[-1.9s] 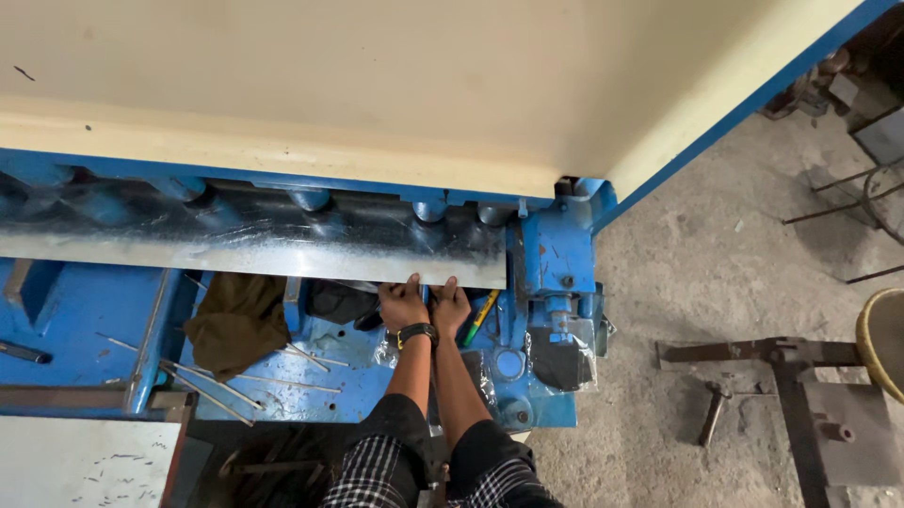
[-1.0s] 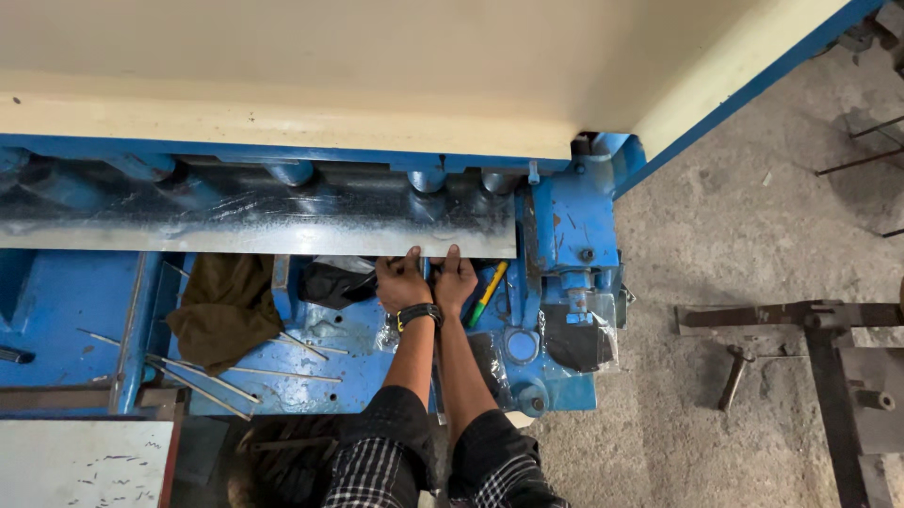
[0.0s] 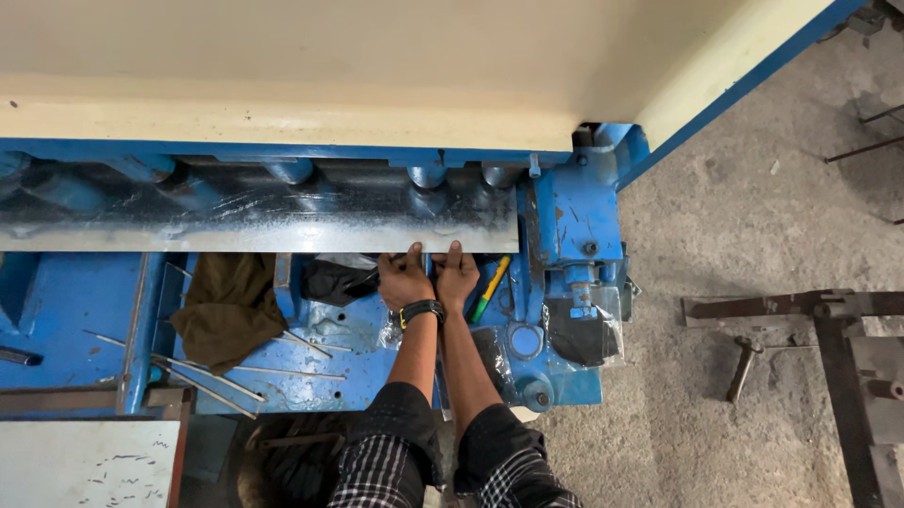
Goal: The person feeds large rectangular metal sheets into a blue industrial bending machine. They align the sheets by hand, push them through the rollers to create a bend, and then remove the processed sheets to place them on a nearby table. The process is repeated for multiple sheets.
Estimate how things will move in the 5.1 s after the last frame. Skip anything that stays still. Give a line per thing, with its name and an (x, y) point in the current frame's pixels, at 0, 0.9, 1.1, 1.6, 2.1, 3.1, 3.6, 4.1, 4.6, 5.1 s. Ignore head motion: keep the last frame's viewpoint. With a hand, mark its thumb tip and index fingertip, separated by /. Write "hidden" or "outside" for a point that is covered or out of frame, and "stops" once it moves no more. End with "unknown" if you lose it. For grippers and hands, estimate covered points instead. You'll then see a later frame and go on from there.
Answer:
narrow galvanized metal strip: (260, 220) (248, 221) (248, 222) (254, 222) (253, 223) (240, 222) (191, 230) (72, 461) outside outside
left hand: (418, 245)/(400, 257) (415, 245)/(394, 252) (415, 246)/(395, 255) (416, 245)/(395, 255) (415, 244)/(393, 254) (414, 244)/(390, 255) (394, 328)/(384, 325) (407, 426)/(418, 437) outside outside
right hand: (457, 244)/(441, 254) (452, 244)/(439, 257) (452, 245)/(439, 256) (452, 243)/(439, 254) (450, 243)/(439, 251) (447, 240)/(437, 251) (462, 259)/(454, 272) (466, 464)/(456, 458) (565, 464)/(523, 465) outside

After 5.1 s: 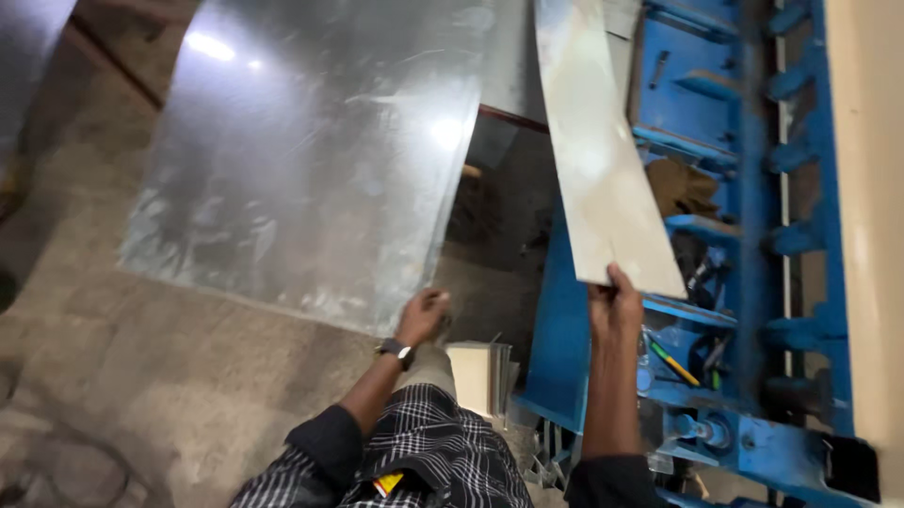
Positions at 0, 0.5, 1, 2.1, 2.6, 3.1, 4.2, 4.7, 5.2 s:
narrow galvanized metal strip: (593, 141) (435, 84) (177, 23) outside outside outside stops
wide galvanized metal sheet: (311, 155) (311, 155) (311, 155) (311, 155) (311, 155) (428, 150) (358, 132) (348, 112) (340, 116)
small orange hand tool: hidden hidden hidden outside (5, 179) hidden (117, 200) (110, 211) (111, 216)
left hand: (446, 295)/(442, 290) (328, 247)/(357, 244) (198, 147)/(206, 149) outside (0, 137)/(6, 143) (120, 169)/(123, 169) (180, 181)/(168, 171) (182, 191)/(164, 176) (180, 188)/(157, 176)
right hand: (614, 268)/(617, 252) (440, 184)/(445, 168) (206, 163)/(204, 161) (157, 176)/(162, 175) (111, 199)/(115, 201) (301, 251)/(302, 254) (314, 258)/(310, 261) (393, 293)/(394, 298) (394, 300)/(399, 302)

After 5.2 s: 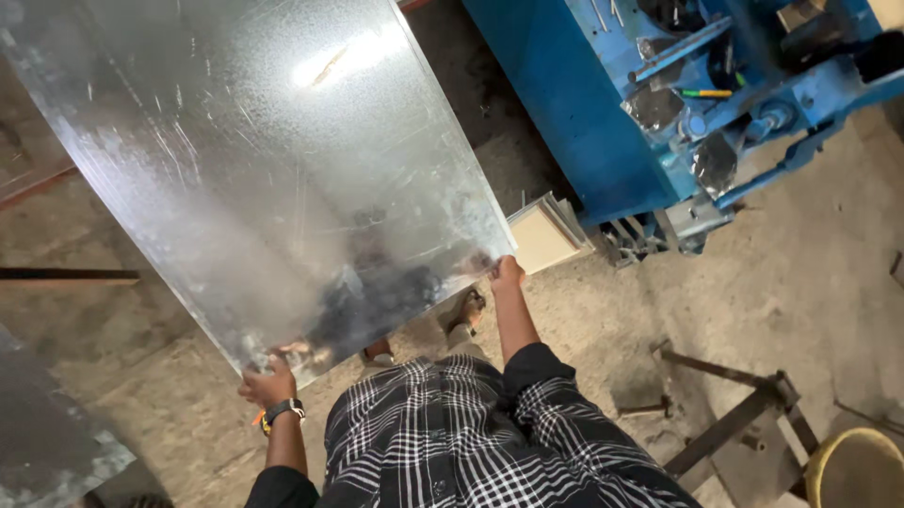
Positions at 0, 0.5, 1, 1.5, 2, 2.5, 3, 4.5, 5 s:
wide galvanized metal sheet: (268, 162) (287, 146) (274, 161) (265, 164) (366, 120) (491, 44) (550, 23) outside outside
small orange hand tool: (258, 419) (262, 418) hidden hidden hidden (390, 291) hidden (586, 173) (600, 165)
left hand: (274, 348)/(242, 358) (270, 353)/(236, 365) (214, 360)/(187, 376) (117, 369)/(132, 370) (221, 332)/(234, 347) (361, 254)/(373, 261) (513, 203)/(513, 222) (591, 134)/(593, 145) (594, 124)/(584, 145)
right hand: (501, 254)/(504, 252) (504, 256)/(513, 258) (477, 266)/(490, 263) (462, 277)/(457, 278) (588, 189)/(588, 203) (692, 76)/(693, 93) (694, 94)/(696, 115) (613, 153)/(600, 158) (609, 157)/(596, 161)

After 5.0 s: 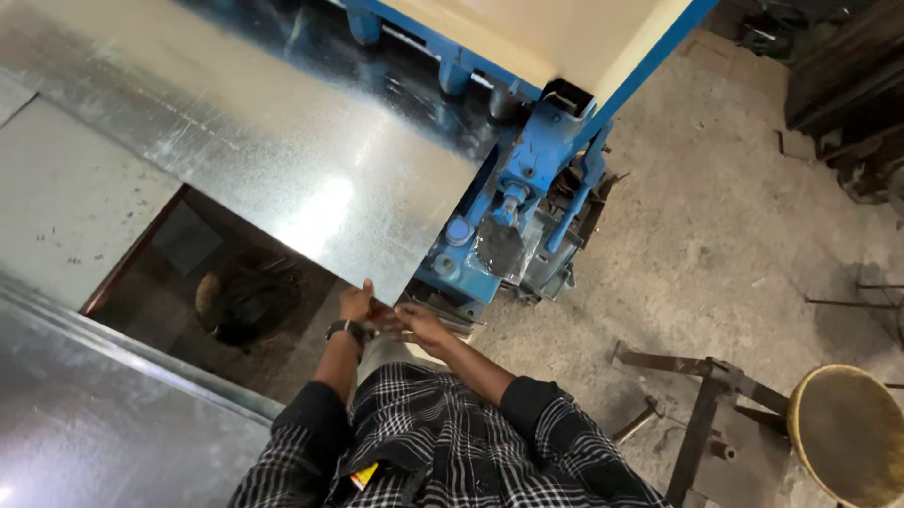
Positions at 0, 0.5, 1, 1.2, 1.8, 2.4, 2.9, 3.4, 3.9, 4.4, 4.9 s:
wide galvanized metal sheet: (254, 141) (267, 101) (298, 81) (307, 77) (330, 81) (316, 89) (352, 104) (364, 111) (369, 119) (364, 120) (364, 111)
small orange hand tool: (397, 314) (407, 300) (433, 255) (437, 249) (444, 239) hidden hidden hidden hidden hidden hidden
left hand: (371, 274)/(374, 297) (403, 255)/(414, 272) (430, 218)/(438, 238) (434, 214)/(443, 234) (442, 200)/(451, 213) (390, 186)/(380, 184) (383, 183)/(370, 172) (377, 193)/(365, 192) (376, 199)/(358, 196) (374, 204)/(353, 197) (375, 191)/(354, 184)
right hand: (397, 309)/(392, 311) (426, 277)/(428, 280) (450, 217)/(469, 214) (458, 218)/(468, 222) (457, 209)/(469, 208) (462, 220)/(465, 215) (453, 217)/(456, 216) (451, 221)/(454, 218) (454, 228)/(456, 232) (455, 224)/(456, 224) (454, 218)/(455, 217)

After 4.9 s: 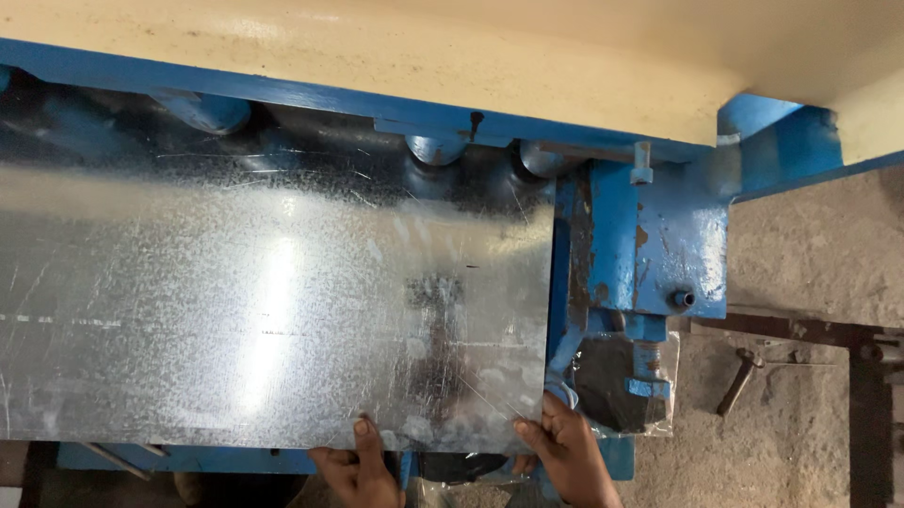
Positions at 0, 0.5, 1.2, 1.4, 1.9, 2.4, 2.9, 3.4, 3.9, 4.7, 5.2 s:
wide galvanized metal sheet: (275, 289) (278, 290) (194, 351) (119, 373) outside (21, 384) (15, 380) (18, 375) (7, 383) (12, 386) (26, 324)
small orange hand tool: hidden hidden hidden hidden (339, 401) (335, 401) (337, 396) (330, 414) (326, 424) (321, 429) (336, 352)
left hand: (360, 425)/(316, 419) (364, 424)/(324, 414) (384, 446)/(348, 430) (365, 476)/(310, 478) (424, 504)/(436, 370) (431, 493)/(436, 358) (429, 480)/(433, 362) (427, 473)/(426, 383) (439, 478)/(431, 393) (424, 466)/(417, 396) (438, 380)/(428, 324)
right hand: (518, 422)/(514, 406) (517, 428)/(510, 419) (511, 443)/(509, 426) (509, 431)/(511, 419) (472, 498)/(472, 400) (489, 465)/(464, 390) (485, 465)/(460, 396) (485, 436)/(454, 383) (483, 465)/(465, 396) (482, 428)/(452, 395) (500, 358)/(475, 321)

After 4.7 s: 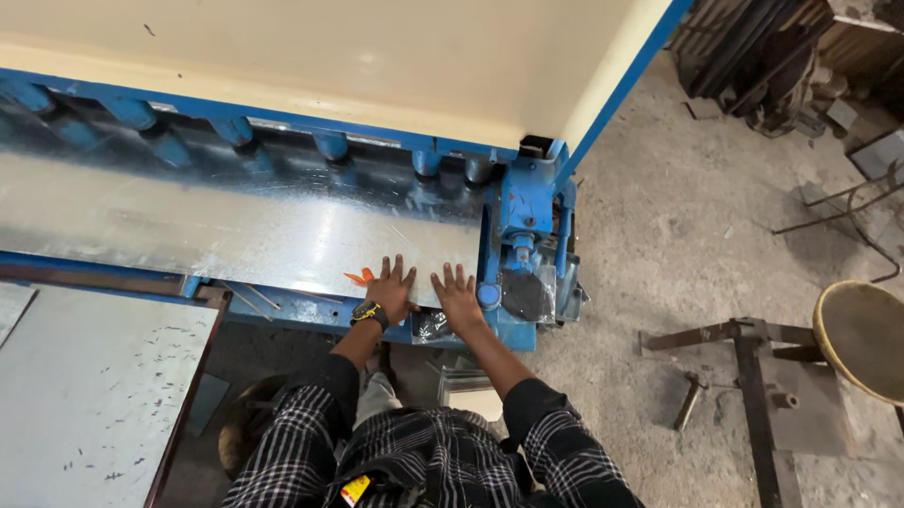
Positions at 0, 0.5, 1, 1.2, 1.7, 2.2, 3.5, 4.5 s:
wide galvanized metal sheet: (240, 219) (247, 198) (259, 177) (267, 173) (276, 156) stops
small orange hand tool: (362, 278) (372, 243) (373, 231) (370, 239) (376, 218) stops
left hand: (415, 309)/(413, 267) (425, 266)/(421, 233) (420, 238)/(418, 221) (418, 227)/(402, 203) (429, 210)/(416, 195) (426, 209)/(415, 198) stops
right hand: (449, 297)/(432, 272) (460, 255)/(446, 233) (458, 241)/(471, 212) (469, 221)/(480, 217) (474, 210)/(476, 208) stops

